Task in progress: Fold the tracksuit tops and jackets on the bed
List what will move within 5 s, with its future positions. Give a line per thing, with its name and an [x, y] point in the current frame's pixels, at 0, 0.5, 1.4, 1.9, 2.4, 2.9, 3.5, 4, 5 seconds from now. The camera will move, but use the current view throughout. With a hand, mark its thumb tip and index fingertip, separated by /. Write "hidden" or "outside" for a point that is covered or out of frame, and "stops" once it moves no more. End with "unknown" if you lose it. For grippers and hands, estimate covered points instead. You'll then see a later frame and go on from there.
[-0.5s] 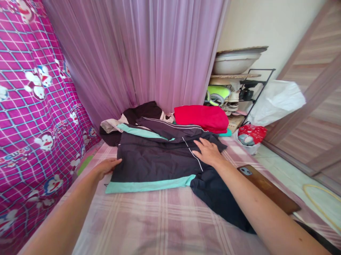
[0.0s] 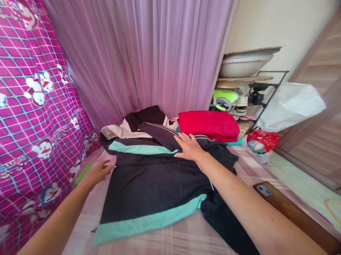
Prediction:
dark tracksuit jacket with mint panels: [163, 183] [161, 184] [165, 189] [169, 184] [168, 182] [168, 182] [168, 182] [168, 182] [169, 177]
black and white jacket: [140, 124] [140, 124] [140, 124] [143, 126] [151, 115] [152, 120] [150, 120] stops
right hand: [176, 154]/[175, 138] [184, 162]/[179, 166] [172, 173]/[171, 168] [173, 176]/[171, 170] [172, 175]/[171, 169] [173, 177]/[170, 168] [173, 177]/[170, 169] [173, 178]/[170, 169] [175, 143]/[172, 143]

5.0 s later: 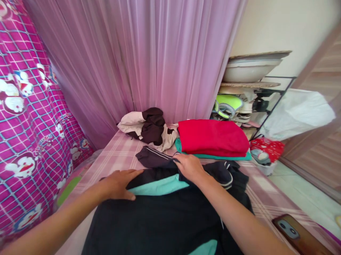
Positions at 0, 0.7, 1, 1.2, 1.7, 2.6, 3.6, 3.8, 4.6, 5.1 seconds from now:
dark tracksuit jacket with mint panels: [168, 205] [161, 192] [162, 193] [170, 198] [171, 203] [172, 202] [172, 202] [172, 202] [172, 202] [174, 204]
folded red garment: [213, 137] [213, 137] [213, 137] [213, 137] [213, 137] [211, 136] [207, 132] [208, 131] stops
left hand: [134, 193]/[143, 170] [128, 169]/[129, 168] [125, 151]/[128, 144] [136, 170]/[139, 160] [138, 189]/[136, 178] [137, 190]/[135, 177] [137, 192]/[135, 178] stops
right hand: [175, 161]/[172, 160] [173, 132]/[174, 128] [188, 148]/[186, 142] [205, 171]/[202, 165] [218, 158]/[214, 152] [206, 156]/[202, 142] [205, 152]/[199, 138] [206, 147]/[199, 137] [203, 144]/[198, 132] [206, 177]/[203, 165]

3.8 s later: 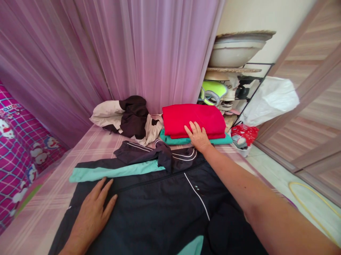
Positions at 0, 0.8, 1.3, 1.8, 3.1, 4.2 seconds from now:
dark tracksuit jacket with mint panels: [157, 200] [157, 200] [159, 201] [152, 191] [155, 186] [153, 180]
left hand: [115, 196]/[112, 180] [115, 196]/[112, 181] [116, 195]/[116, 180] [110, 194]/[105, 178] [113, 141]/[111, 142] [110, 189]/[112, 175]
right hand: [192, 137]/[184, 127] [189, 134]/[183, 122] [192, 169]/[189, 156] [191, 135]/[192, 131] [186, 178]/[181, 173] [186, 179]/[193, 167]

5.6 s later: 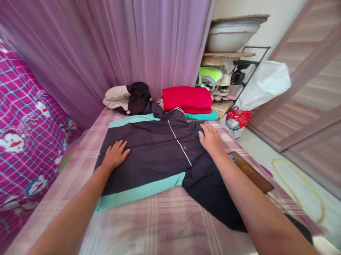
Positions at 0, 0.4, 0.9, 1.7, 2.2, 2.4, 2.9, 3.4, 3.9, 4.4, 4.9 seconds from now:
left hand: [127, 150]/[126, 142] [128, 153]/[126, 147] [102, 154]/[101, 153] [103, 151]/[102, 153] [103, 150]/[102, 152] unknown
right hand: [199, 133]/[198, 126] [185, 153]/[188, 144] [186, 153]/[188, 145] [186, 154]/[188, 146] [202, 133]/[205, 127] [201, 134]/[205, 135] [193, 131]/[195, 124] [178, 146]/[180, 139] [184, 151]/[187, 144] [196, 157]/[204, 149] [204, 166]/[211, 161]

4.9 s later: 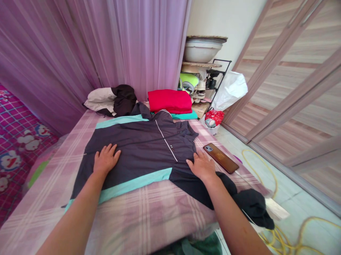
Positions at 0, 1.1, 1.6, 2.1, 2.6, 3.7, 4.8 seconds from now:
dark tracksuit jacket with mint panels: [143, 147] [141, 150] [140, 151] [142, 150] [142, 150] [140, 152] [144, 155]
left hand: [119, 152]/[116, 145] [132, 158]/[132, 153] [108, 176]/[105, 166] [106, 176]/[104, 165] unknown
right hand: [188, 158]/[194, 153] [175, 148]/[179, 141] [173, 153]/[176, 146] [173, 153]/[176, 146] [173, 155]/[176, 147] [147, 142]/[147, 136] [161, 131]/[161, 126]

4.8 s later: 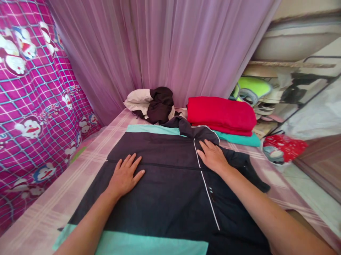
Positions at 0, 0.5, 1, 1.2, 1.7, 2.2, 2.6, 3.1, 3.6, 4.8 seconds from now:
left hand: [143, 170]/[141, 157] [146, 170]/[144, 157] [143, 169]/[141, 157] [132, 179]/[131, 166] [99, 176]/[100, 172] [98, 176]/[99, 169] [134, 183]/[133, 169] stops
right hand: [197, 151]/[198, 142] [211, 192]/[209, 177] [209, 189]/[208, 174] [208, 189]/[208, 174] [210, 193]/[210, 177] [210, 192]/[210, 177] [205, 189]/[208, 175] unknown

